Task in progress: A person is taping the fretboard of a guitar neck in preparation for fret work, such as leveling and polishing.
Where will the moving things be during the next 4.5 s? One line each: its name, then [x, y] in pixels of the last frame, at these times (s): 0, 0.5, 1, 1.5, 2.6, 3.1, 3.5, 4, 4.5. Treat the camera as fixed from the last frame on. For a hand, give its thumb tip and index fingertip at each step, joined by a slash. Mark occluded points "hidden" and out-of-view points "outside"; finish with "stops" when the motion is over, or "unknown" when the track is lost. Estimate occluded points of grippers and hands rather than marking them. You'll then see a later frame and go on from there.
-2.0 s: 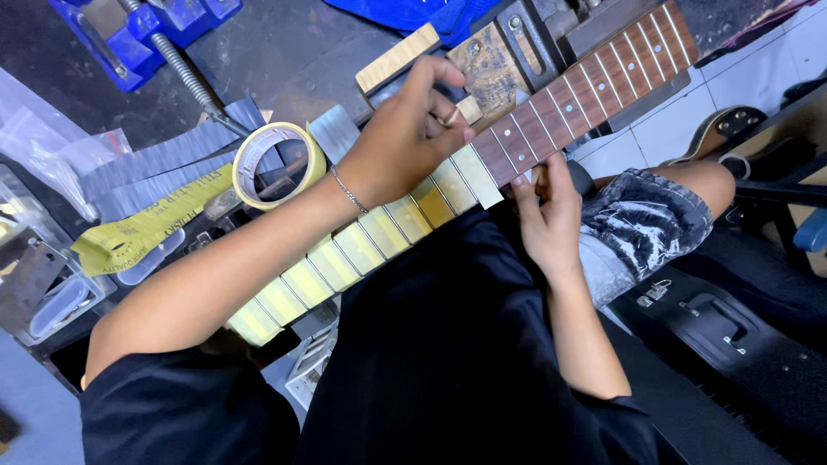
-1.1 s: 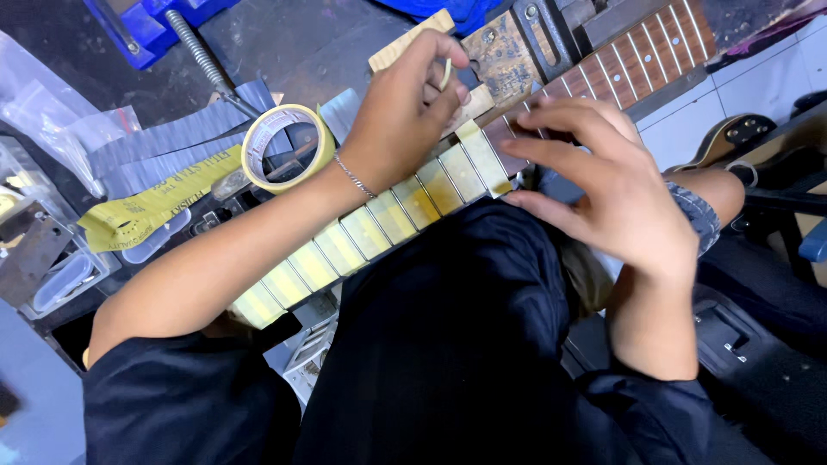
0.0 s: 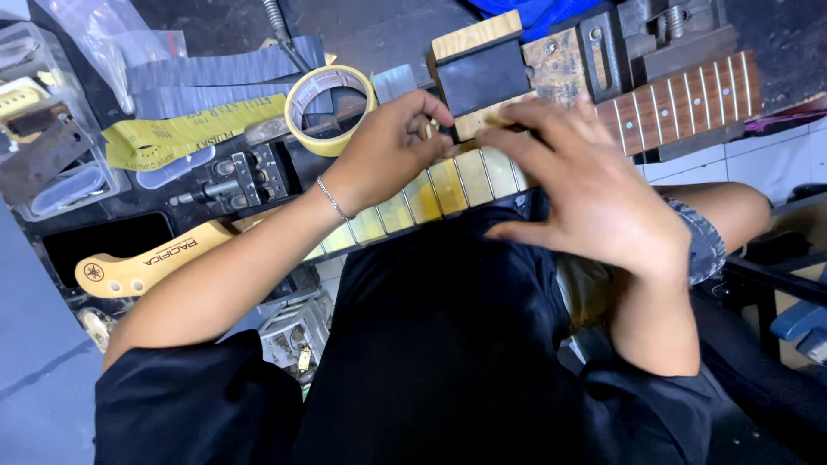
yellow masking tape roll: [331, 110] [331, 110] [331, 110] [342, 101] [496, 92] [714, 190] [604, 234] [571, 239] [551, 265]
thin curled scrap of masking tape: [430, 128] [404, 53] [452, 87] hidden [731, 30] stops
left hand: [449, 140]/[447, 130] [416, 80]/[419, 25] [440, 111]/[427, 21] [362, 137]/[341, 107] [495, 192]/[481, 166] [620, 264]/[618, 200] [532, 191]/[516, 101] [594, 232]/[585, 215] [549, 133]/[536, 146]
right hand: [489, 231]/[480, 134] [470, 213]/[440, 157] [424, 160]/[443, 67] [659, 93]/[615, 124] [774, 17]/[780, 1] [673, 256]/[667, 237] [616, 293]/[591, 279] [583, 278]/[573, 279] [562, 286]/[539, 290]

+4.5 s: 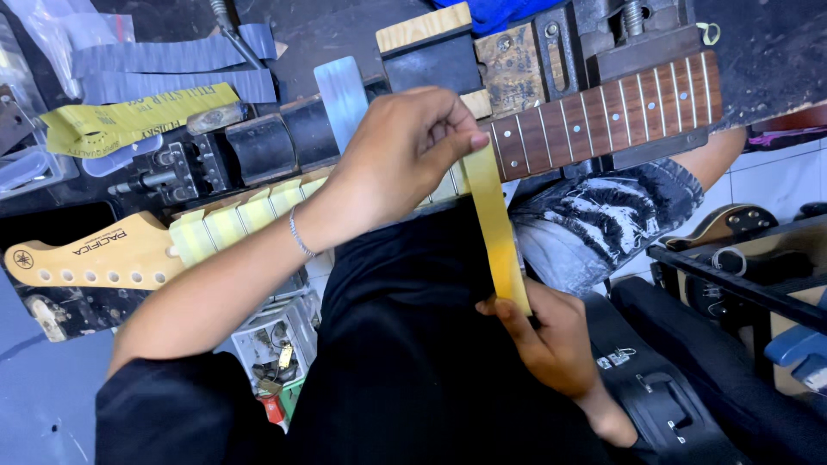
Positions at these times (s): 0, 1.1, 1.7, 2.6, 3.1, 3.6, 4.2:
yellow masking tape roll: [512, 278] [519, 257] [518, 253] [524, 276] [527, 279] [511, 266] [514, 262]
left hand: [485, 137]/[472, 150] [494, 109]/[477, 122] [498, 113]/[468, 131] [494, 136]/[486, 131] [488, 133]/[477, 135] [483, 112]/[474, 123] [498, 114]/[482, 129]
right hand: [501, 303]/[483, 306] [504, 275]/[496, 290] [503, 275]/[494, 289] [511, 285]/[497, 304] [515, 293]/[498, 313] [519, 275]/[502, 299] [522, 274]/[504, 298]

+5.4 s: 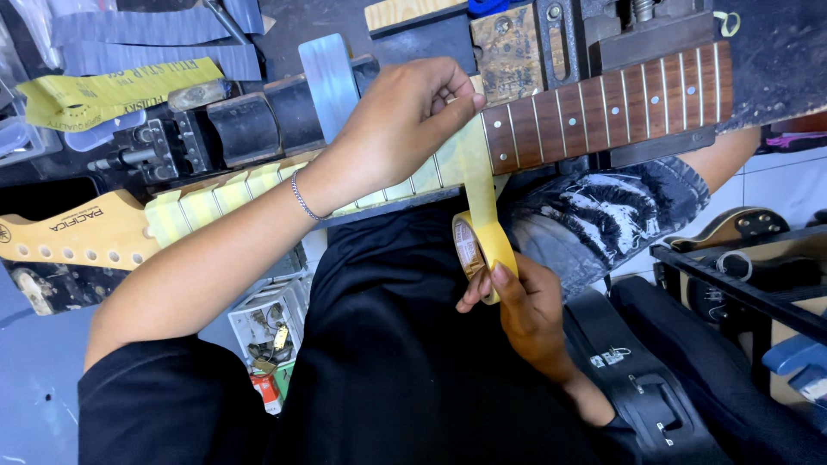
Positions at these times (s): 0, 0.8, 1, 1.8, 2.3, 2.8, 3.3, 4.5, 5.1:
yellow masking tape roll: [483, 256] [477, 247] [475, 247] [474, 248] [478, 248] [478, 245] [474, 245] [467, 231] [475, 233]
steel cutter blade: hidden hidden hidden hidden hidden hidden hidden [486, 182] [505, 186]
left hand: [481, 95]/[463, 119] [470, 93]/[455, 115] [452, 107]/[457, 118] [467, 143]/[460, 104] [463, 161]/[456, 107] [464, 178]/[459, 109] [453, 144]/[462, 108] [462, 95]/[441, 116] [442, 255]/[472, 234]
right hand: [495, 270]/[478, 292] [487, 264]/[472, 286] [483, 262]/[470, 285] [478, 266]/[464, 284] [477, 263]/[465, 285] [476, 264]/[465, 281] [478, 269]/[463, 279] [480, 270]/[451, 253] [500, 196]/[506, 220]

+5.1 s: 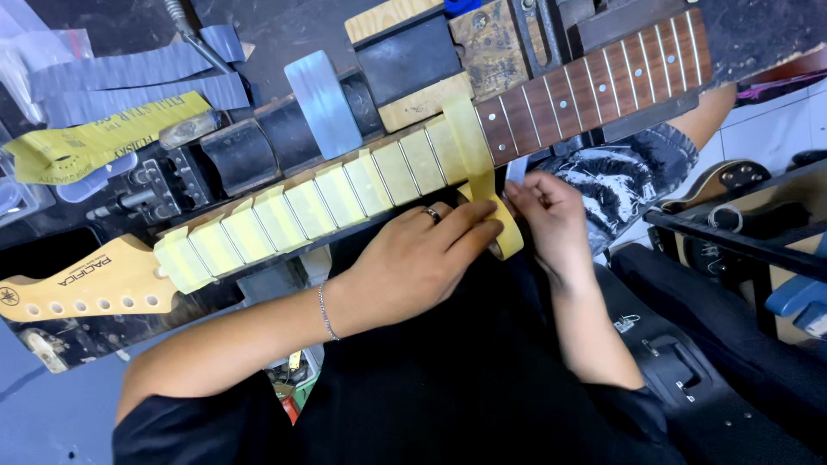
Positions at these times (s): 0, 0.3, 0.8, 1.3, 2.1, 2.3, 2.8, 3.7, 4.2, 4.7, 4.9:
yellow masking tape roll: [496, 222] [494, 228] [490, 238] [490, 241] [248, 95] [266, 111] stops
steel cutter blade: [516, 173] [588, 215] [506, 192] [479, 192] [525, 169] [522, 158] [501, 177] stops
left hand: [466, 249]/[494, 224] [470, 227]/[501, 210] [473, 236]/[495, 223] [475, 242]/[496, 227] [192, 92]/[175, 92] [221, 104]/[196, 111] [434, 138]/[431, 111] [441, 141]/[440, 120] stops
right hand: [508, 184]/[518, 206] [585, 236]/[587, 227] [582, 162]/[547, 158] [553, 167]/[516, 166] [524, 183]/[540, 151] [522, 171]/[546, 149] [506, 173]/[525, 122] [467, 150]/[433, 60] [473, 170]/[450, 81] [468, 171]/[462, 67] [458, 128]/[445, 34]

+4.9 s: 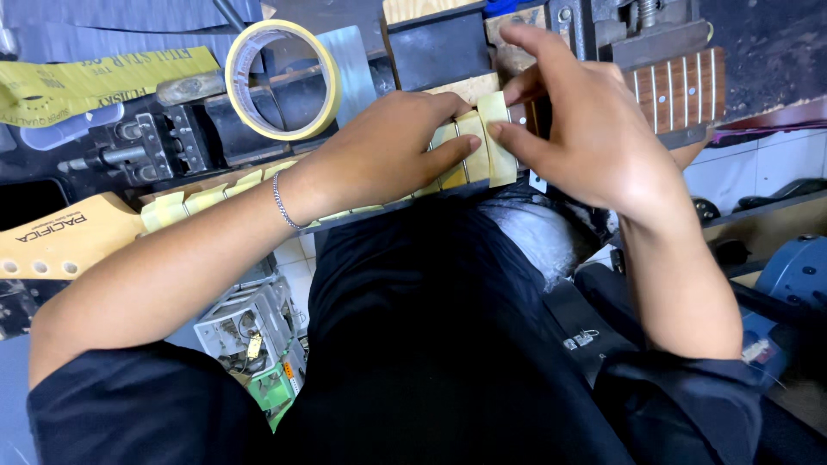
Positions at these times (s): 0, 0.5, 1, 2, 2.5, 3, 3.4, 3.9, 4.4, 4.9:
steel cutter blade: [538, 182] [538, 182] [545, 198] [555, 220] [513, 163] [514, 157] [516, 153] [512, 152] [513, 160] [517, 185]
left hand: [478, 141]/[469, 118] [478, 144]/[465, 125] [476, 140]/[468, 113] [481, 177]/[499, 146] [473, 129]/[466, 97] [474, 127]/[473, 102] [475, 128]/[472, 100] [474, 127]/[472, 99] [472, 132]/[470, 105] [471, 129]/[470, 105]
right hand: [498, 127]/[502, 31] [499, 126]/[492, 35] [488, 222]/[503, 91] [559, 258]/[566, 218] [522, 203]/[535, 168] [525, 200]/[537, 162] [530, 195]/[537, 159] [526, 195]/[531, 161] [528, 204]/[531, 166] [535, 229]/[537, 193]

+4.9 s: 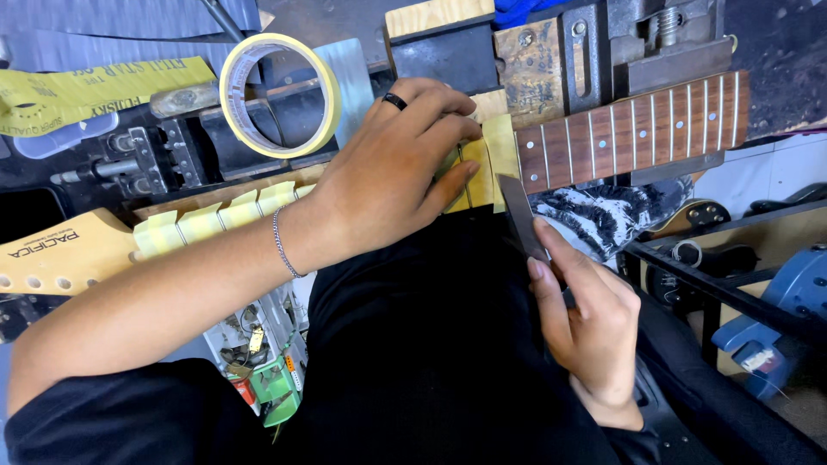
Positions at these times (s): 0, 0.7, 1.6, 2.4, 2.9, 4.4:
steel cutter blade: [521, 217] [498, 264] [522, 243] [518, 246] [509, 253] [565, 240]
left hand: [473, 161]/[473, 135] [475, 160]/[462, 141] [488, 218]/[487, 205] [489, 218]/[492, 211] [478, 223]/[479, 216] [487, 213]/[492, 206]
right hand: [538, 263]/[541, 226] [529, 307]/[517, 273] [543, 288]/[543, 256] [540, 292]/[539, 257] [531, 299]/[521, 267] [593, 285]/[593, 255]

